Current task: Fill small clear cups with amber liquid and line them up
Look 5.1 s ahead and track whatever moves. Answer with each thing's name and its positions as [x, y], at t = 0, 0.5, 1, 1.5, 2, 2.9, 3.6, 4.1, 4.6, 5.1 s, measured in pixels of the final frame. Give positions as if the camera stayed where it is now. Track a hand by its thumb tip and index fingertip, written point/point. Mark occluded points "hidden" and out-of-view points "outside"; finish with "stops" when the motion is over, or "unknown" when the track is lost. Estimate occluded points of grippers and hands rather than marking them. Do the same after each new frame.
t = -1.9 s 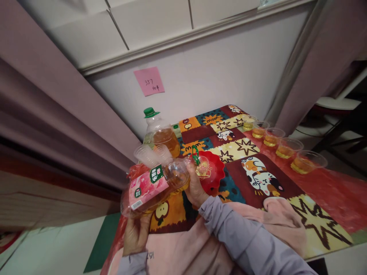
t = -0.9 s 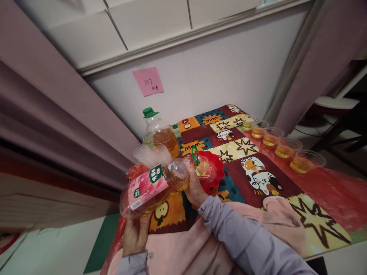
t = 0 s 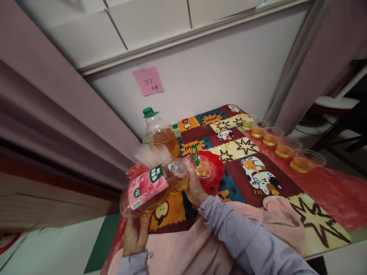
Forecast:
left hand: [128, 204]/[135, 194] [129, 203]/[136, 192] [130, 203]/[135, 193] [130, 202]/[136, 192] [130, 203]/[136, 193] [130, 203]/[136, 193] [130, 205]/[136, 195] [139, 203]/[140, 191] [109, 217]/[123, 202] [164, 205]/[142, 169]

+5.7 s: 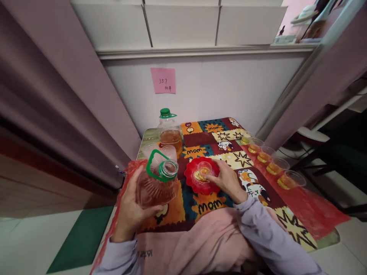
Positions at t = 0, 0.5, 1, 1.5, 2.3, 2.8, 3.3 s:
clear plastic bottle with pink label and green handle: [157, 185] [160, 188] [159, 185] [160, 186] [157, 187] [158, 189] [167, 193]
small clear plastic cup: [204, 172] [203, 172] [223, 171] [320, 197] [326, 204] [309, 201] [309, 201]
left hand: [163, 204]/[142, 169] [167, 204]/[146, 169] [166, 199]/[146, 167] [168, 197]/[148, 166] [164, 195]/[145, 167] [167, 205]/[141, 171] [174, 214]/[148, 175]
right hand: [204, 174]/[209, 162] [201, 173]/[205, 162] [215, 174]/[221, 163] [298, 190]/[311, 185] [300, 192]/[314, 190] [295, 183]/[298, 176] [189, 160]/[186, 161]

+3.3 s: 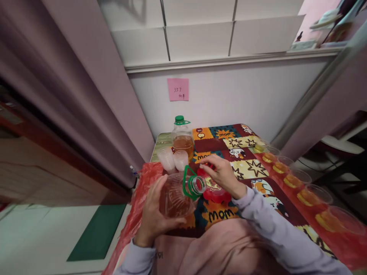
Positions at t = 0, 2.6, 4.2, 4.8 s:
clear plastic bottle with pink label and green handle: [180, 195] [176, 192] hidden [170, 187]
small clear plastic cup: hidden [204, 151] [222, 177] [222, 177]
right hand: [201, 165]/[199, 166] [208, 156]/[206, 158] [264, 212]/[262, 197] [282, 249]/[284, 251]

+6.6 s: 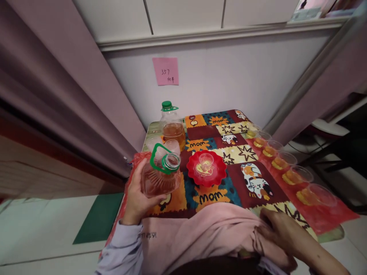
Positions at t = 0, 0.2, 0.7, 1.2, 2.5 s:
clear plastic bottle with pink label and green handle: [161, 176] [159, 177] [163, 176] [165, 177] [172, 173]
left hand: [166, 194]/[145, 160] [165, 193]/[144, 159] [169, 194]/[147, 160] [171, 194]/[150, 160] [151, 183]/[139, 163]
right hand: [259, 225]/[264, 227] [258, 223]/[259, 223] [232, 152]/[232, 141] [197, 157]/[198, 164] [181, 175]/[179, 162]

